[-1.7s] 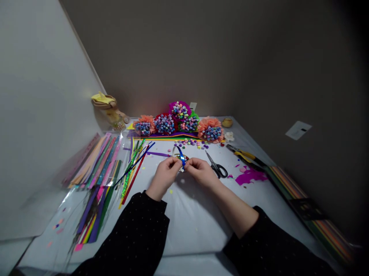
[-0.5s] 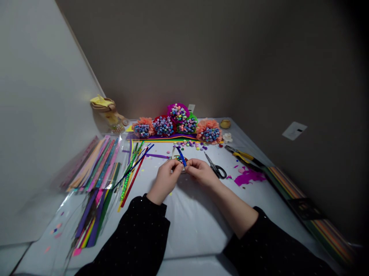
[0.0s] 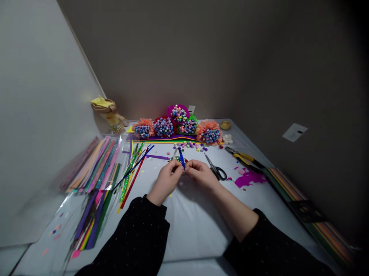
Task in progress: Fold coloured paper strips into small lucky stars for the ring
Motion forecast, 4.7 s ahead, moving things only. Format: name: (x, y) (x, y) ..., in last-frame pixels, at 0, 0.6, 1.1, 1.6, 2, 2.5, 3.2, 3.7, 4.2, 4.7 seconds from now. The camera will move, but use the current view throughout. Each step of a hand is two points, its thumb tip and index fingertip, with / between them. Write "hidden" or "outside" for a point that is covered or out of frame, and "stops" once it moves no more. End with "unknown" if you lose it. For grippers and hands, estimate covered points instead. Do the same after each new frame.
left hand: (183, 168)/(183, 171) (183, 167)/(183, 172) (182, 165)/(182, 169) (184, 168)/(184, 170) (182, 167)/(183, 171) (181, 167)/(182, 171) (181, 167)/(183, 169) (182, 167)/(184, 170) (187, 170)/(186, 161) (183, 167)/(183, 169)
right hand: (185, 169)/(187, 171) (185, 168)/(188, 172) (186, 167)/(191, 171) (186, 167)/(191, 171) (185, 168)/(190, 172) (187, 165)/(189, 169) (188, 167)/(186, 168) (188, 167)/(187, 170) (189, 163)/(191, 167) (187, 166)/(188, 169)

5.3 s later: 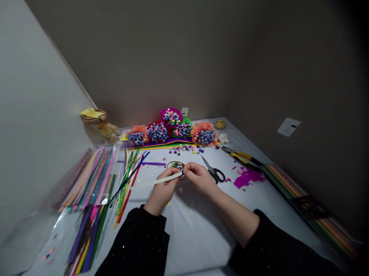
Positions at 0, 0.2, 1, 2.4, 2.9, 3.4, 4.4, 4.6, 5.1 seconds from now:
left hand: (180, 175)/(181, 177) (181, 174)/(180, 178) (176, 174)/(177, 179) (178, 174)/(178, 179) (177, 174)/(178, 178) (175, 173)/(176, 178) (175, 173)/(177, 177) (172, 172)/(173, 175) (176, 175)/(178, 176)

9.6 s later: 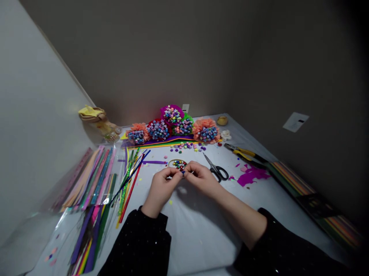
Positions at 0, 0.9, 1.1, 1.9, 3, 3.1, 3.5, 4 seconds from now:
shiny blue paper strip with white back: (183, 174) (182, 172) (183, 174) (183, 172) (180, 174) (175, 171) (150, 176) (163, 194)
left hand: (180, 174)/(181, 176) (179, 174)/(180, 177) (179, 174)/(180, 177) (180, 174)/(181, 177) (179, 172)/(181, 173) (176, 170)/(177, 171) (148, 175)/(157, 183) (164, 193)/(162, 198)
right hand: (184, 173)/(186, 177) (185, 174)/(186, 177) (185, 173)/(186, 176) (187, 173)/(186, 174) (184, 177)/(180, 171) (184, 174)/(181, 165) (185, 178)/(176, 182) (176, 192)/(180, 194)

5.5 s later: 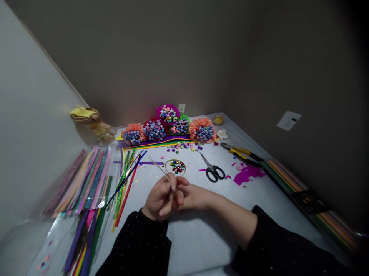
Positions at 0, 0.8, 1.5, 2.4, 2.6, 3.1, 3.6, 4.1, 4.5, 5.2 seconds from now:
shiny blue paper strip with white back: (171, 192) (174, 172) (180, 174) stops
left hand: (169, 183)/(170, 189) (173, 170)/(174, 173) (178, 171)/(179, 175) (176, 173)/(178, 171) (177, 175)/(182, 171) (177, 174)/(181, 172) (177, 175)/(177, 178) (177, 174)/(177, 178) (178, 174)/(178, 175) (179, 176)/(179, 179)
right hand: (169, 211)/(167, 214) (170, 190)/(167, 177) (182, 173)/(185, 177) (180, 176)/(183, 179) (180, 176)/(184, 180) (182, 178)/(185, 179) (183, 178)/(183, 178) (182, 175)/(182, 177) (185, 172)/(185, 174) (185, 174)/(184, 176)

